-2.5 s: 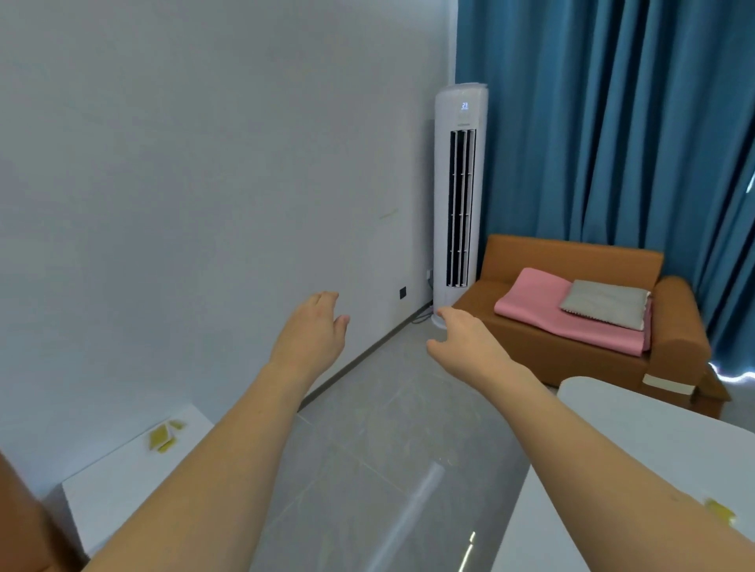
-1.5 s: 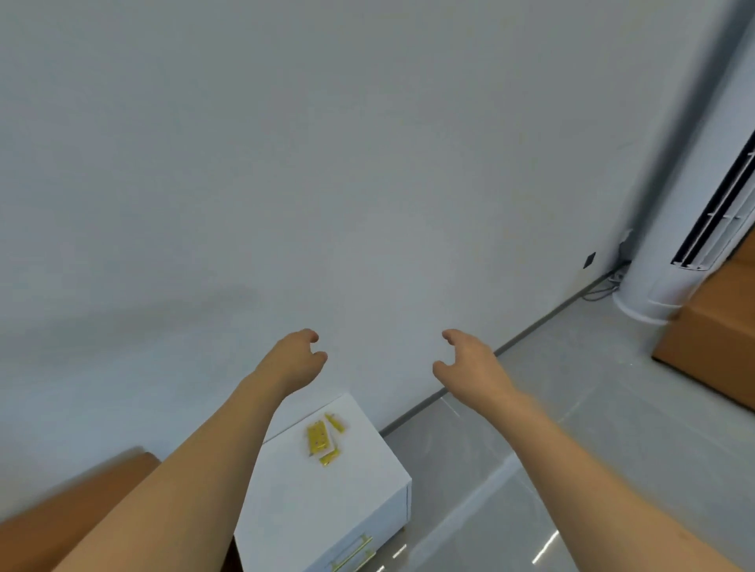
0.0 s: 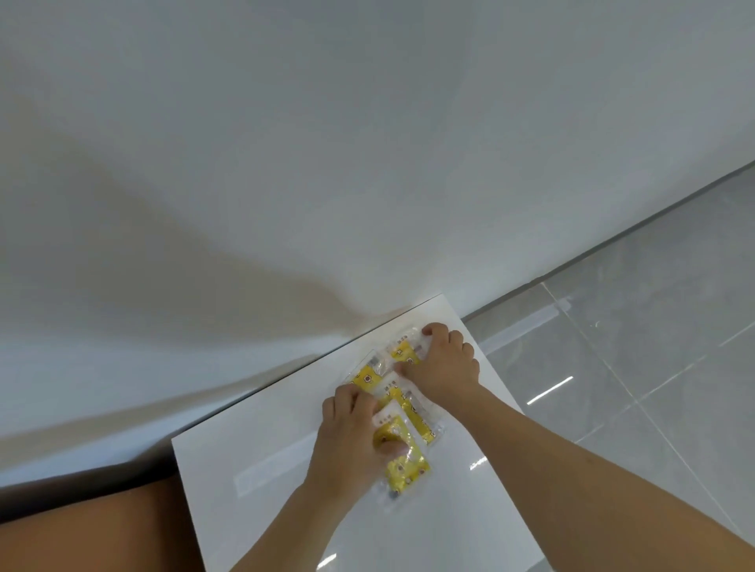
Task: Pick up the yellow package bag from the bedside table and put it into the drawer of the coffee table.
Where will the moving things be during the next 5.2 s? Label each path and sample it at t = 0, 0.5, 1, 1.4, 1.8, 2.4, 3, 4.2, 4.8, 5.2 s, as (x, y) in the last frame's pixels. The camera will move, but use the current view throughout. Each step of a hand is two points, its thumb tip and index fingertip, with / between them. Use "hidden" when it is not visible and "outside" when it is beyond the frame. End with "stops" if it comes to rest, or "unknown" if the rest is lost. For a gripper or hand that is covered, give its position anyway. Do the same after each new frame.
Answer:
yellow patterned packet: (409, 413) (409, 413) (400, 420) (379, 422) (373, 422) hidden hidden hidden hidden hidden
yellow patterned packet: (402, 458) (385, 468) (389, 472) (359, 469) (369, 479) hidden hidden hidden hidden hidden
yellow patterned packet: (368, 377) (368, 377) (368, 377) (387, 369) (433, 351) hidden hidden hidden hidden hidden
yellow patterned packet: (405, 350) (401, 350) (398, 366) (422, 376) (464, 388) hidden hidden hidden hidden hidden
left hand: (410, 444)/(377, 408) (379, 443)/(351, 413) (386, 433)/(359, 440) (348, 432)/(325, 442) (354, 429)/(347, 443) unknown
right hand: (395, 358)/(426, 330) (387, 365)/(425, 333) (392, 371)/(411, 372) (423, 358)/(434, 365) (484, 355)/(468, 343) unknown

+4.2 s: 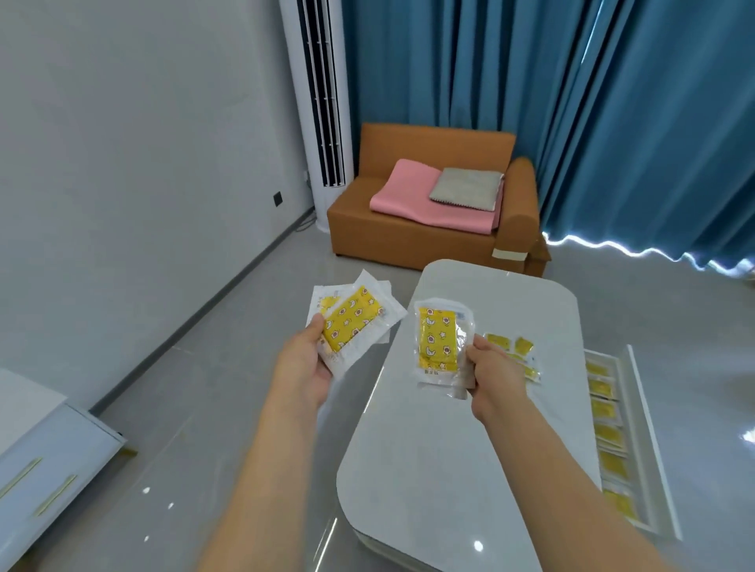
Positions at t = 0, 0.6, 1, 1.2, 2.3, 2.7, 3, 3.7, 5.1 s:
yellow patterned packet: (350, 318) (566, 360) (719, 350) (753, 342) (662, 308) (608, 358) (597, 358) (595, 361) (603, 368)
yellow patterned packet: (329, 303) (537, 341) (688, 331) (724, 319) (669, 326) (613, 371) (600, 367) (593, 366) (597, 383)
yellow patterned packet: (439, 340) (701, 378) outside outside (696, 283) (638, 333) (642, 329) (633, 332) (621, 345)
yellow patterned packet: (448, 387) (697, 431) outside outside (691, 307) (632, 347) (633, 343) (622, 346) (617, 357)
left hand: (326, 321)/(341, 320) (552, 358)/(549, 357) (706, 352)/(711, 354) (741, 339)/(749, 344) (657, 311)/(666, 313) (606, 361)/(609, 362) (591, 362)/(597, 362) (587, 358)/(584, 358) (590, 370)/(594, 365)
right hand: (466, 357)/(462, 337) (714, 396)/(698, 370) outside outside (696, 292)/(692, 285) (638, 336)/(636, 328) (635, 331)/(634, 323) (624, 331)/(622, 324) (614, 339)/(610, 332)

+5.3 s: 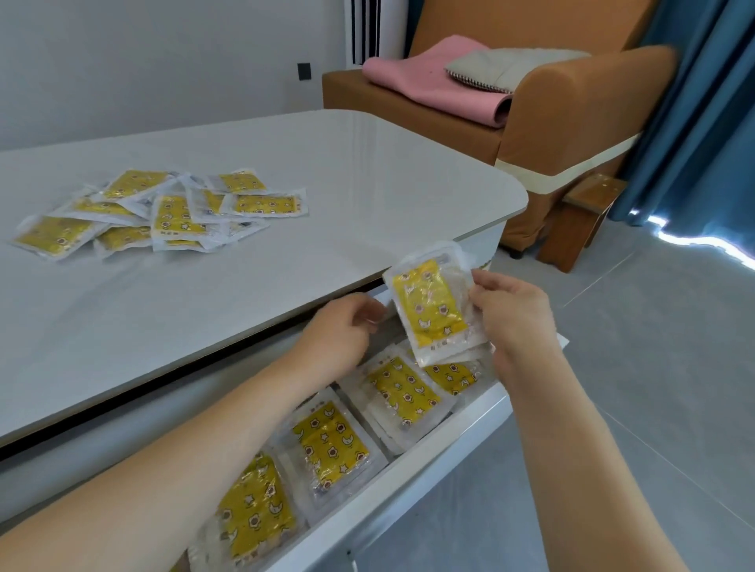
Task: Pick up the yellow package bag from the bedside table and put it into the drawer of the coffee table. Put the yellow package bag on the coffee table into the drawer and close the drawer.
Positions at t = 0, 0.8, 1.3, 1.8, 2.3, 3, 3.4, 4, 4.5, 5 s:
yellow patterned packet: (429, 303) (316, 446) (321, 452) stops
yellow patterned packet: (460, 353) (399, 351) (322, 406) (248, 497) stops
yellow patterned packet: hidden hidden hidden hidden (156, 233) (186, 237) (178, 239) (186, 257) (168, 313) (154, 325)
yellow patterned packet: (241, 182) (241, 182) (241, 182) (241, 182) (241, 182) (243, 182) (281, 185) (316, 235) (331, 261) (299, 290)
yellow patterned packet: (265, 204) (265, 204) (265, 204) (265, 204) (265, 204) (244, 204) (258, 210) (277, 255) (276, 284) (228, 307)
left hand: (365, 321)/(383, 309) (297, 412)/(297, 409) (276, 388)/(283, 373) (212, 453)/(220, 448) (136, 243)/(148, 215) (171, 229)/(193, 213) (182, 233)/(194, 222) (191, 276)/(209, 239) (175, 325)/(167, 265) (157, 344)/(116, 260)
right hand: (475, 290)/(468, 271) (414, 321)/(401, 308) (327, 376)/(314, 371) (298, 386)/(294, 385) (227, 218)/(227, 193) (254, 195)/(253, 177) (268, 198)/(280, 192) (283, 236)/(298, 223) (294, 290)/(353, 269) (285, 340)/(295, 321)

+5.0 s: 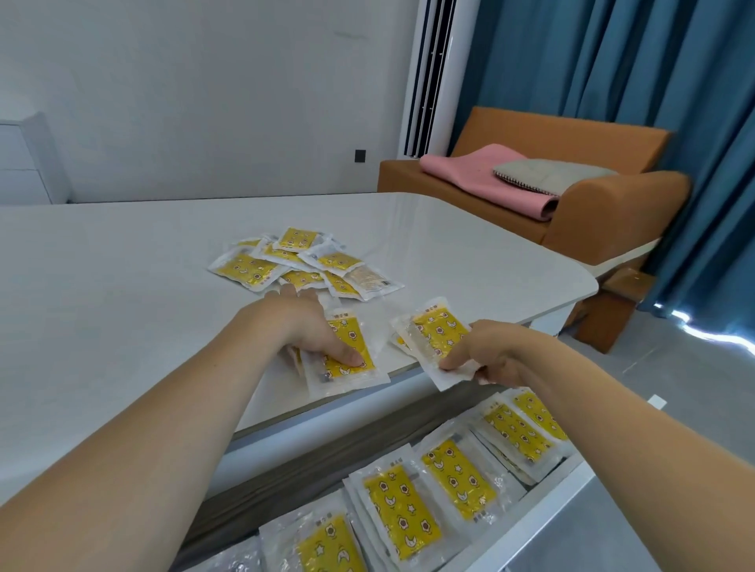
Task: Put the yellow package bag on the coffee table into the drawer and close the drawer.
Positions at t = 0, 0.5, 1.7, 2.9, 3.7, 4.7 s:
yellow patterned packet: (344, 348) (324, 312) outside hidden hidden hidden
yellow patterned packet: hidden (340, 277) outside stops
yellow patterned packet: (441, 335) (455, 360) (396, 475) (505, 411) (525, 434) hidden
yellow patterned packet: (403, 341) (410, 339) (354, 427) (564, 407) (554, 414) (554, 414)
left hand: (365, 361)/(309, 295) (336, 325)/(317, 297) outside (478, 413)/(473, 403) (513, 424)/(488, 395) (302, 264)/(297, 231)
right hand: (442, 372)/(445, 359) (440, 401)/(429, 379) (390, 468)/(368, 453) (574, 387)/(564, 388) (552, 370)/(533, 351) (349, 279)/(351, 249)

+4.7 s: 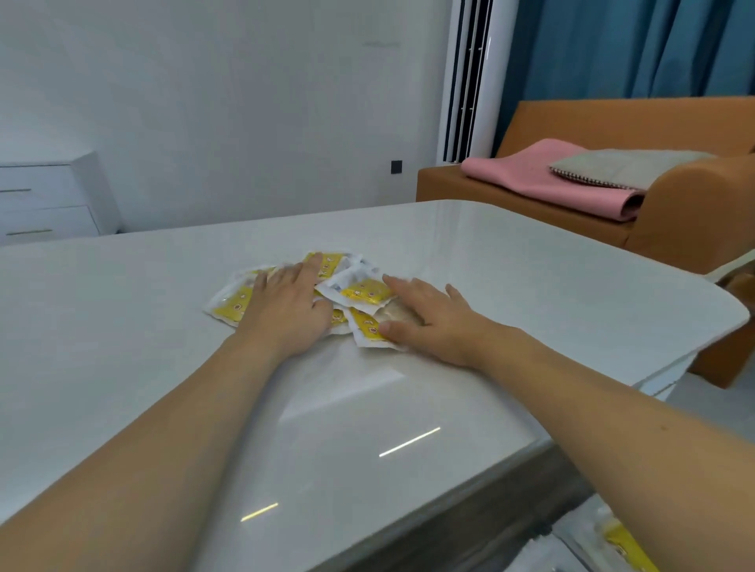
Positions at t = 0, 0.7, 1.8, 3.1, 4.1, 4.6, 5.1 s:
yellow patterned packet: (335, 318) (338, 320) (335, 367) (342, 507) outside outside outside
yellow packet with pale back: hidden hidden hidden (363, 450) outside outside outside
bunch of yellow packets: (377, 326) (378, 330) (439, 397) (460, 451) (668, 409) (670, 433) (632, 486)
yellow patterned packet: (366, 290) (397, 305) (384, 348) stops
left hand: (320, 300)/(316, 256) (325, 306)/(323, 280) (331, 382)/(322, 357) (346, 564)/(341, 467) outside outside outside
right hand: (381, 319)/(385, 275) (382, 325)/(404, 309) (429, 489)/(434, 364) (493, 490)/(460, 418) (683, 432)/(677, 407) (685, 457)/(683, 435) (663, 522)/(643, 482)

